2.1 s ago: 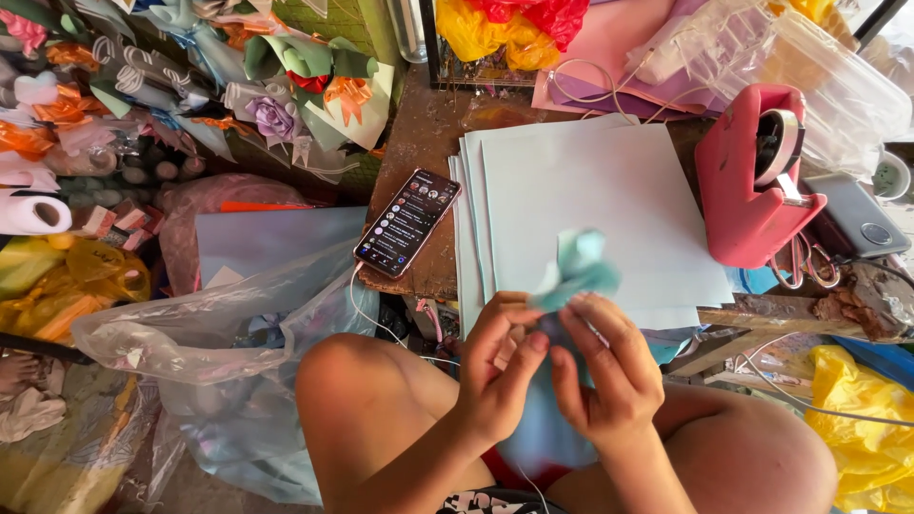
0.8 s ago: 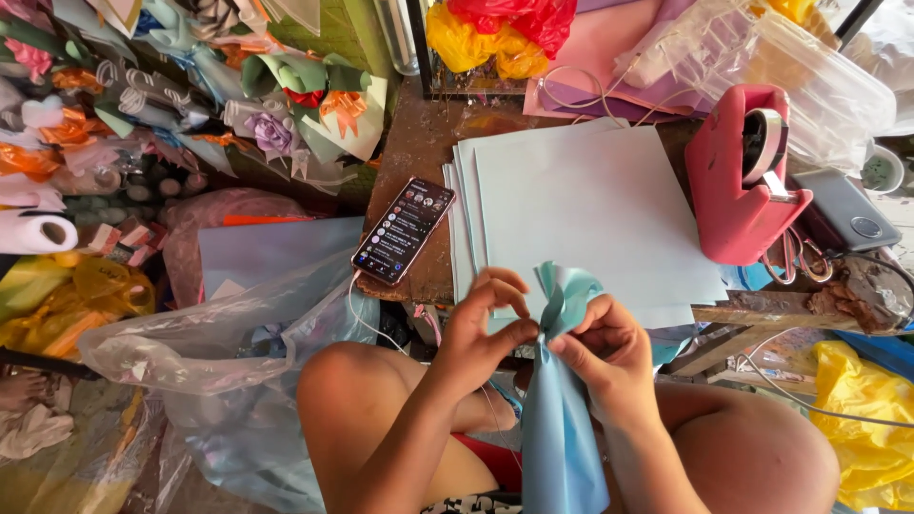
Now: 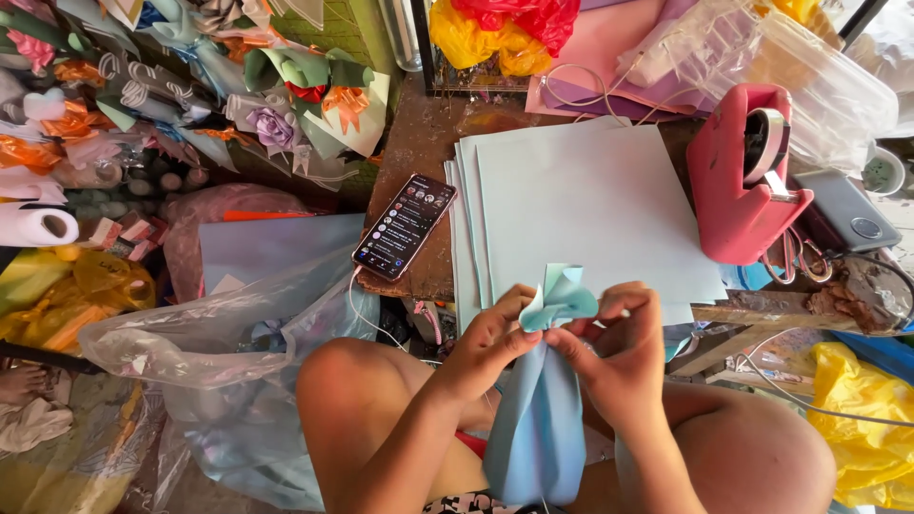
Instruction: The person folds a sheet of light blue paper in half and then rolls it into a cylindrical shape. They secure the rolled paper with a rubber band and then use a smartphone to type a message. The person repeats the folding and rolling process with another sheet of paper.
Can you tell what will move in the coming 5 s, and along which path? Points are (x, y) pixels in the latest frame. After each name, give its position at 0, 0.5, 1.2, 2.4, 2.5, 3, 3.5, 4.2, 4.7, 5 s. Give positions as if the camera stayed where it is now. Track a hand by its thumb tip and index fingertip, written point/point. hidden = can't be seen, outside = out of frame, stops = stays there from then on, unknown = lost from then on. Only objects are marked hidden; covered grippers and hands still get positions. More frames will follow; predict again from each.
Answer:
light blue pleated wrapping paper: (541, 388) (497, 399) (457, 386) (451, 400) (451, 391) (456, 353) (482, 398) (486, 347) (417, 313) (341, 338)
left hand: (538, 328)/(552, 329) (528, 334)/(547, 333) (513, 314)/(521, 327) (518, 329)/(512, 328) (510, 320)/(503, 322) (512, 328)/(495, 333) (520, 329)/(540, 352) (510, 299)/(514, 289) (358, 272)/(364, 267) (285, 310)/(287, 300)
right hand: (553, 337)/(607, 319) (536, 344)/(574, 330) (545, 332)/(556, 309) (546, 350)/(555, 348) (538, 356)/(563, 332) (549, 354)/(569, 355) (566, 342)/(578, 305) (598, 313)/(611, 268) (533, 355)/(576, 345) (493, 318)/(526, 304)

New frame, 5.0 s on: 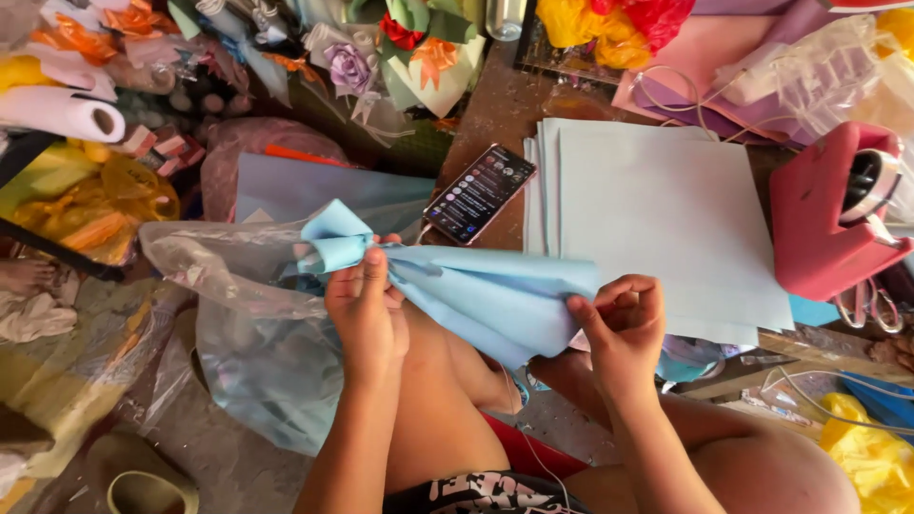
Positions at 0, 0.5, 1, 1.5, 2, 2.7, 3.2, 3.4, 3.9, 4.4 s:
light blue pleated wrapping paper: (457, 286) (148, 248) (254, 344) (283, 314) hidden hidden hidden hidden hidden hidden
smartphone in pink case: (480, 194) (480, 194) (480, 194) (480, 194) (480, 194) (483, 185) (520, 80) (534, 80) (524, 114) (517, 115)
large clear plastic bag of blue paper: (269, 326) (278, 353) (319, 325) (290, 328) (280, 324) stops
left hand: (376, 249)/(375, 240) (70, 224)/(83, 211) (242, 324)/(280, 317) (229, 278)/(194, 287) (408, 276)/(389, 246) (477, 223)/(435, 171) (516, 169)/(473, 106) (478, 119)/(473, 97) (500, 158)/(495, 111) (492, 152)/(492, 110)
right hand: (573, 303)/(609, 296) (307, 308)/(317, 294) (287, 362)/(284, 364) (335, 395)/(311, 384) (526, 221)/(514, 203) (516, 223)/(511, 220) (492, 144)/(523, 93) (514, 144)/(536, 78) (518, 171)/(532, 102) (516, 176)/(521, 108)

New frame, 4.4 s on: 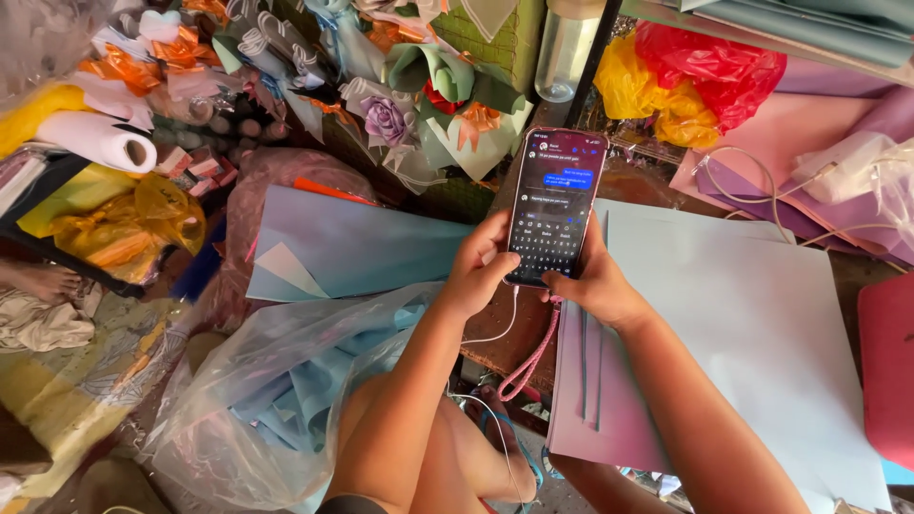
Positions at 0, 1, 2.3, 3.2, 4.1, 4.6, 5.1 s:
right hand: (549, 280)/(561, 206) (549, 272)/(570, 198) (559, 270)/(561, 204) (565, 267)/(565, 207) (548, 269)/(562, 208) (562, 272)/(563, 200) (570, 266)/(566, 200)

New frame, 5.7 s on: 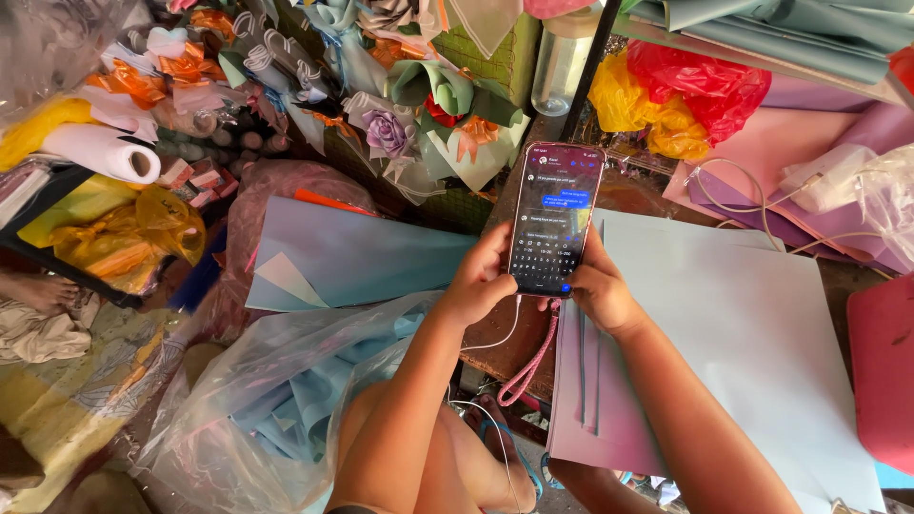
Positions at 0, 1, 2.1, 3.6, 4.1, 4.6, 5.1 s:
left hand: (517, 285)/(531, 220) (515, 274)/(530, 221) (520, 266)/(532, 221) (516, 285)/(534, 220) (516, 285)/(530, 222) (520, 260)/(530, 219) (517, 267)/(529, 219)
right hand: (570, 281)/(569, 209) (566, 283)/(563, 209) (564, 280)/(563, 209) (556, 279)/(563, 214) (552, 273)/(558, 217) (565, 277)/(564, 208) (566, 285)/(562, 210)

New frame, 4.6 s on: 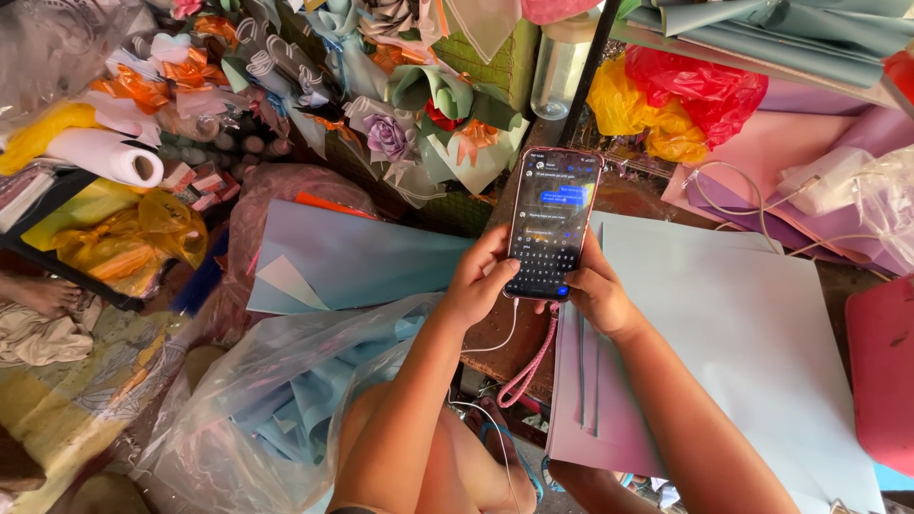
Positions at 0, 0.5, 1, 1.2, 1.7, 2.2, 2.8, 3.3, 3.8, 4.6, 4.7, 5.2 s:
left hand: (519, 262)/(529, 222) (517, 270)/(529, 223) (522, 263)/(533, 225) (519, 272)/(530, 225) (516, 284)/(530, 225) (516, 275)/(526, 223) (518, 279)/(529, 225) (515, 277)/(526, 225) (515, 273)/(527, 223) (512, 278)/(527, 226) (511, 280)/(528, 225) (521, 280)/(530, 224)
right hand: (564, 280)/(563, 211) (565, 288)/(561, 213) (569, 271)/(561, 212) (571, 270)/(560, 215) (561, 282)/(561, 216) (540, 293)/(549, 227) (545, 281)/(559, 213) (556, 288)/(559, 214) (559, 289)/(560, 214) (561, 290)/(561, 214) (562, 289)/(562, 215) (548, 280)/(559, 215)

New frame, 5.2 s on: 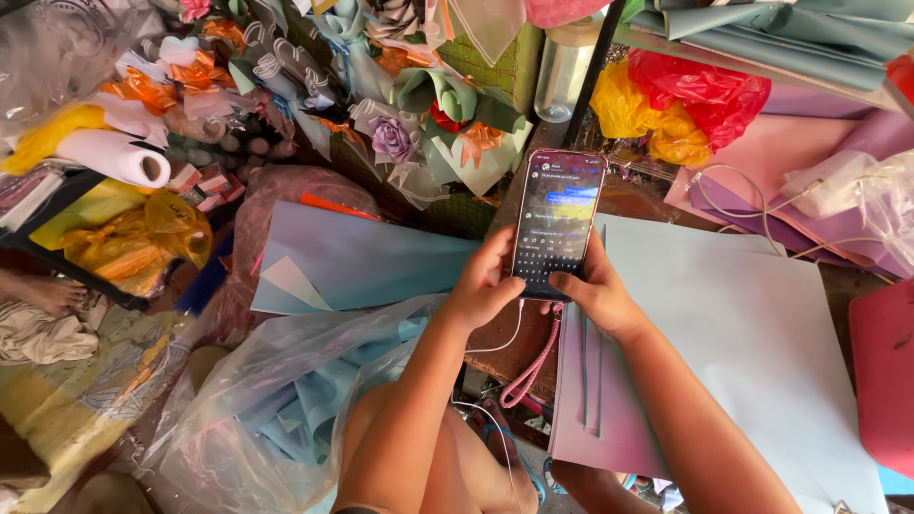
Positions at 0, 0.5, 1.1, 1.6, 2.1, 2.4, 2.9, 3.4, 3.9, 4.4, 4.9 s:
left hand: (525, 281)/(533, 226) (531, 269)/(530, 227) (522, 271)/(532, 226) (519, 273)/(531, 227) (523, 250)/(532, 230) (522, 267)/(532, 231) (519, 277)/(533, 228) stops

